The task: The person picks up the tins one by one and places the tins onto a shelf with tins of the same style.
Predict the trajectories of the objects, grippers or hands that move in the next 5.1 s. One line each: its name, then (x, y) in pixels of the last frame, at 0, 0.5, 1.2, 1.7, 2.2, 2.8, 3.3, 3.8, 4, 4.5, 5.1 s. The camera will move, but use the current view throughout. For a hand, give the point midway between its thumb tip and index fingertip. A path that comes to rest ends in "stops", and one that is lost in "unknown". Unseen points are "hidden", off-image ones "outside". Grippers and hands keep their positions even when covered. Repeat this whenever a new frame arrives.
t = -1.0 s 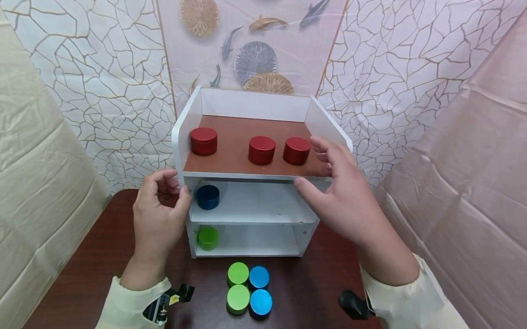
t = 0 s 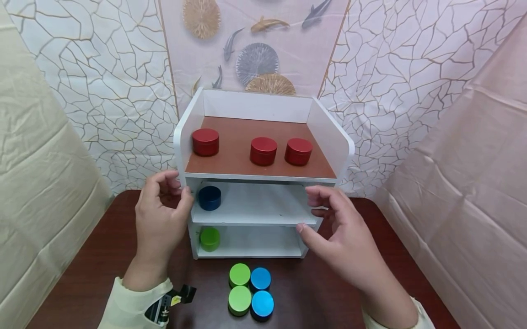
right hand: (305, 208) (292, 231) (283, 258) (280, 275) (278, 286) (276, 292) (275, 296) (273, 302) stops

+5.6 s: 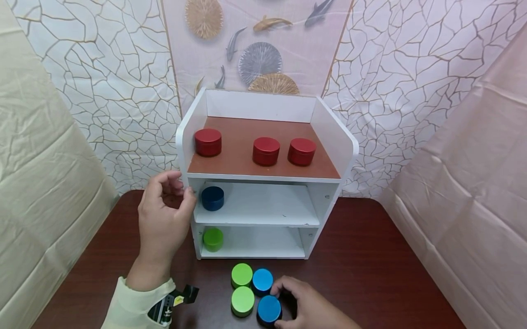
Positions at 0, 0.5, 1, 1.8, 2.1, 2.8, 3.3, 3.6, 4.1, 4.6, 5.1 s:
round blue metal tin: (269, 311) (270, 311) (271, 311) (276, 298) (278, 295) (281, 278) (282, 263) (280, 252) (276, 231) (266, 215) (259, 205)
right hand: (277, 306) (275, 306) (276, 306) (282, 296) (283, 292) (287, 275) (287, 262) (286, 250) (281, 230) (272, 214) (266, 205)

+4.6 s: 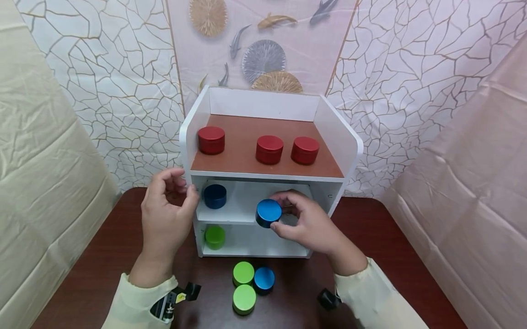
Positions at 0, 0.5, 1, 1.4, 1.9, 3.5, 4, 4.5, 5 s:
round blue metal tin: (268, 214) (262, 203) stops
right hand: (275, 213) (269, 204) (267, 201) (267, 202) (267, 202) (276, 200) (280, 206) (282, 214) (283, 228)

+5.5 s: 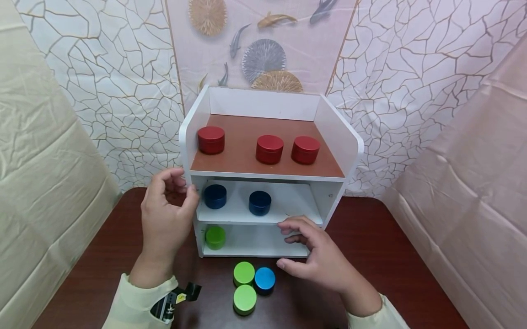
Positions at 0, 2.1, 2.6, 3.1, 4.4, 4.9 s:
right hand: (283, 242) (270, 269) (267, 274) stops

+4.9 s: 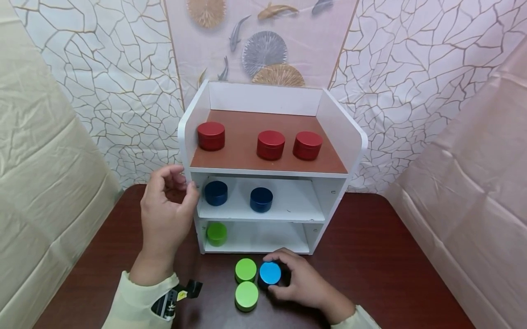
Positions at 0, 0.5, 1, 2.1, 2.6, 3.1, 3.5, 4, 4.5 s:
round blue metal tin: (270, 275) (273, 270) (280, 261) (295, 233) (297, 219) (293, 209) (292, 203) (292, 200) (293, 199)
right hand: (271, 272) (275, 267) (282, 258) (296, 230) (298, 216) (295, 205) (295, 199) (295, 194) (296, 192)

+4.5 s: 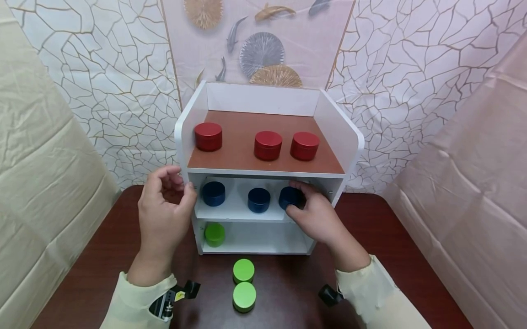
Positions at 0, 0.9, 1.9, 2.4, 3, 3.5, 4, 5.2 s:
right hand: (294, 192) (293, 192) (294, 193) (298, 198) (302, 206) (294, 220) (279, 239) (258, 273)

